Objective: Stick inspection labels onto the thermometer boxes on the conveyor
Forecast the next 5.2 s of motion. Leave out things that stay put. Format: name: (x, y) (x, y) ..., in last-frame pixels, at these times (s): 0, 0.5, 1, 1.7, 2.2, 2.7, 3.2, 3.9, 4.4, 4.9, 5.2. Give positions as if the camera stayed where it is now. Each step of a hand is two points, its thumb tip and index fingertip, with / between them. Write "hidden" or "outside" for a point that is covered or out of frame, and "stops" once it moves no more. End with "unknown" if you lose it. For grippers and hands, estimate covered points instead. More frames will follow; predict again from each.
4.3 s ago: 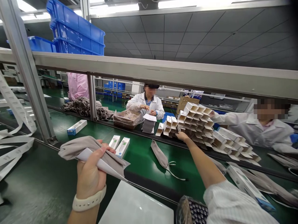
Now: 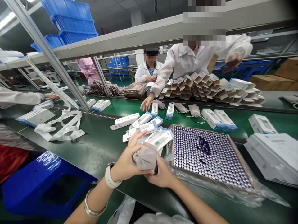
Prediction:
grey drawstring pouch with leaflet: (145, 158) (148, 162) (147, 163) (164, 181) (204, 192) (210, 198) (210, 191) (204, 186) (208, 183) hidden hidden
white and blue thermometer box: (151, 161) (150, 161) (149, 161) (166, 180) (206, 191) (213, 196) (212, 189) (205, 184) (209, 181) (202, 172) (199, 166)
left hand: (154, 172)/(153, 153) (150, 169)/(153, 160) (147, 157)/(148, 162) (142, 136)/(141, 131) (183, 137)/(183, 135) (207, 150)/(204, 145) (203, 146)/(202, 142) (203, 146)/(202, 145) (220, 141)/(216, 140) unknown
right hand: (147, 173)/(145, 149) (147, 174)/(146, 146) (146, 175)/(145, 149) (161, 190)/(162, 165) (203, 200)/(197, 174) (209, 212)/(211, 182) (207, 203)/(207, 171) (199, 198)/(202, 169) (203, 194)/(204, 167) unknown

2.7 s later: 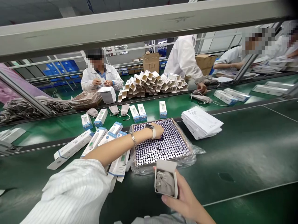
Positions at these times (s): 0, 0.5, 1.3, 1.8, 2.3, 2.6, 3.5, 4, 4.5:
grey drawstring pouch with leaflet: (165, 183) (159, 180) (155, 179) (157, 174) hidden hidden hidden hidden hidden
white and blue thermometer box: (166, 180) (160, 177) (156, 176) (158, 171) (151, 166) (147, 163) (147, 168) (149, 165) (145, 168)
left hand: (162, 139)/(160, 135) (158, 137)/(158, 134) (158, 137)/(158, 136) (160, 131)/(160, 131) unknown
right hand: (165, 198)/(165, 167) (157, 195)/(156, 163) (153, 193)/(152, 163) (154, 187)/(154, 160) unknown

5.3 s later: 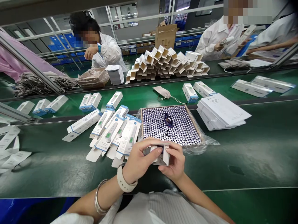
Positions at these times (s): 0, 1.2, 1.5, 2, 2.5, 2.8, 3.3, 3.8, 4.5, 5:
white and blue thermometer box: (160, 154) (163, 161) (159, 163) (156, 163) (140, 175) hidden (105, 83) outside stops
white and blue thermometer box: (129, 136) (129, 136) (129, 136) (129, 136) (129, 136) (129, 136) (129, 136) (129, 136) (93, 138) (94, 138)
white and blue thermometer box: (120, 132) (120, 132) (120, 132) (120, 132) (120, 132) (120, 132) (120, 132) (120, 132) (108, 132) (102, 130)
white and blue thermometer box: (85, 123) (85, 123) (85, 123) (85, 123) (85, 123) (85, 123) (85, 123) (86, 127) (98, 134) (85, 144)
white and blue thermometer box: (102, 122) (102, 122) (102, 122) (102, 122) (102, 122) (102, 122) (102, 122) (102, 122) (87, 129) hidden
left hand: (161, 149)/(166, 143) (156, 165)/(163, 156) (155, 174)/(161, 159) (145, 156)/(156, 149) (143, 170)/(147, 152) (133, 177)/(125, 149) (121, 90)/(121, 97) (89, 123)/(89, 122) (92, 137)/(89, 133) (69, 151)/(72, 150)
right hand: (161, 168)/(168, 149) (160, 167)/(164, 151) (152, 166)/(163, 145) (146, 171)/(152, 145) (141, 174)/(145, 153) (130, 148)/(134, 132) (135, 140)/(138, 129) (130, 142)/(133, 133) (113, 137)/(117, 128) (106, 125)/(116, 121)

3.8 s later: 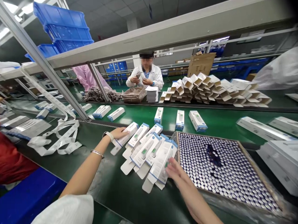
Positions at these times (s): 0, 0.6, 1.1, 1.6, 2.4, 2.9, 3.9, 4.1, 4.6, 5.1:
white and blue thermometer box: (163, 161) (154, 153) (147, 150) (146, 151) (125, 165) (131, 167) (134, 167) (134, 168) (134, 168) (136, 159)
white and blue thermometer box: hidden hidden (131, 134) (125, 136) (96, 171) (96, 171) (96, 171) (96, 171) (96, 171) (116, 167)
white and blue thermometer box: hidden hidden (113, 158) (111, 164) (95, 164) (95, 164) (95, 164) (95, 164) (97, 169) (113, 164)
white and blue thermometer box: (155, 151) (146, 147) (140, 143) (139, 142) (124, 151) (124, 151) (121, 141) (120, 141) (121, 144) (121, 144)
white and blue thermometer box: (126, 135) (134, 145) (124, 151) (121, 160) (105, 146) (120, 143) (114, 141) (113, 139) (113, 144) (113, 144)
white and blue thermometer box: (138, 135) (128, 137) hidden hidden (107, 138) (121, 136) (105, 137) (104, 136) (109, 141) (109, 141)
left hand: (130, 132)/(128, 131) (129, 146)/(127, 141) (111, 153)/(111, 152) (118, 155)/(117, 151) (127, 187)/(136, 179) (115, 150)/(116, 133) (114, 144)/(112, 136) (111, 150)/(110, 141) (92, 177)/(92, 165) (117, 182)/(109, 161)
right hand: (170, 167)/(171, 156) (152, 154)/(155, 145) (146, 140)/(152, 137) (138, 143)/(148, 131) (110, 130)/(108, 125) (136, 163)/(146, 155) (129, 176)/(130, 161) (135, 177)/(133, 164) (141, 171)/(141, 158) (133, 174)/(143, 154)

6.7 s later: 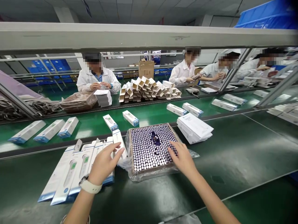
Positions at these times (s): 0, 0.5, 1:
white and blue thermometer box: (120, 143) (120, 143) (123, 153)
right hand: (168, 150)/(167, 144) (147, 144)/(144, 139) (110, 140)/(109, 135)

